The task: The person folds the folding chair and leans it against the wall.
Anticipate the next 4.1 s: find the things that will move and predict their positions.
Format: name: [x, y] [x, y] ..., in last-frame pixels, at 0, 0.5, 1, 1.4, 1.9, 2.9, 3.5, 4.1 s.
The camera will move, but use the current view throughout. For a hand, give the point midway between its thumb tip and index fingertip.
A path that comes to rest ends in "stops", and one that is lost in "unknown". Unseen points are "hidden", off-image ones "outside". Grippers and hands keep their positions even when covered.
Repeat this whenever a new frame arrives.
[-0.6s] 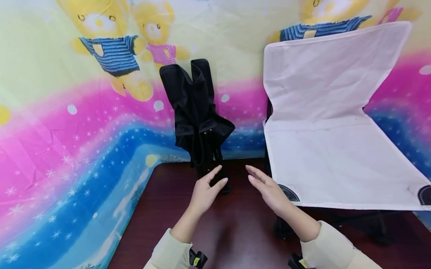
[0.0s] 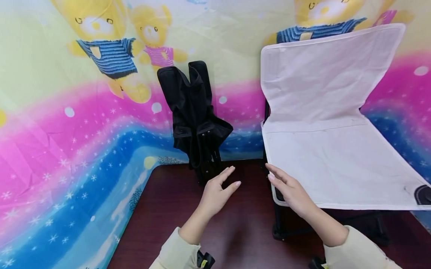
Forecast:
left hand: [239, 174] [254, 179] [269, 185] [278, 192] [287, 198] [297, 206] [296, 206] [292, 203]
right hand: [270, 171] [287, 174] [302, 181] [318, 183] [345, 186] [404, 195] [421, 195] [425, 199]

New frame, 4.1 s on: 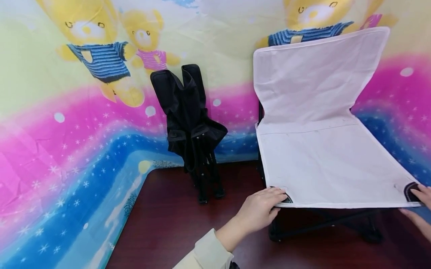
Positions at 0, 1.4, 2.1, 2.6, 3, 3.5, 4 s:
right hand: [414, 196] [425, 194] [423, 193] [422, 191] [420, 190] [420, 188] [417, 185]

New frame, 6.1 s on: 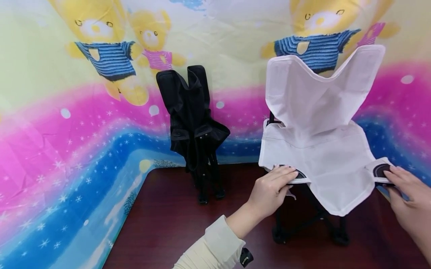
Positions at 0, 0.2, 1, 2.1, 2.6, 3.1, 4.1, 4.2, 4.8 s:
left hand: [297, 179] [297, 178] [300, 172] [303, 167] [305, 165] [307, 164] [309, 163] stops
right hand: [392, 175] [387, 175] [377, 170] [357, 163] [352, 163] [347, 162] [339, 160] stops

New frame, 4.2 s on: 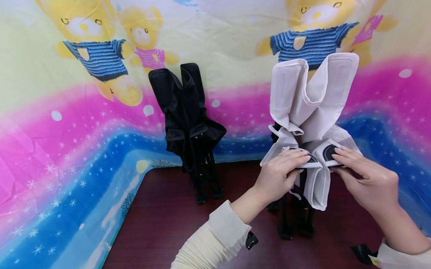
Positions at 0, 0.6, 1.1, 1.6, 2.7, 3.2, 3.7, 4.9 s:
left hand: [308, 163] [310, 162] [310, 162] [308, 162] [298, 160] [283, 165] [282, 180] [284, 204]
right hand: [337, 160] [335, 158] [335, 159] [335, 161] [350, 164] [348, 174] [341, 183] [327, 198]

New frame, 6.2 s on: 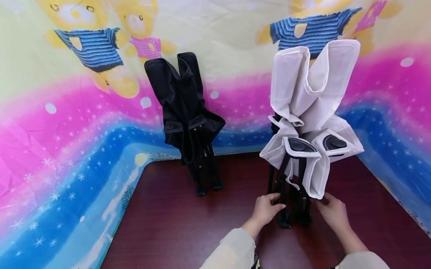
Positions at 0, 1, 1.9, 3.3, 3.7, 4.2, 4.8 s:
white folding chair: [308, 129] [308, 128] [302, 124] [291, 116] [288, 114] [285, 112] [284, 110]
left hand: [286, 200] [288, 196] [282, 188] [273, 175] [271, 172] [270, 169] [272, 167]
right hand: [318, 198] [319, 199] [310, 190] [300, 177] [298, 174] [296, 172] [296, 166]

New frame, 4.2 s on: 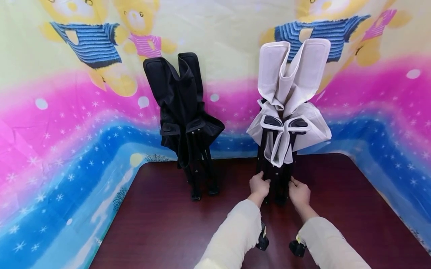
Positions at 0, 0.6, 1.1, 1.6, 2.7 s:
left hand: [269, 175] [271, 174] [270, 172] [270, 172] [257, 176]
right hand: [295, 179] [296, 173] [294, 172] [294, 171] [280, 181]

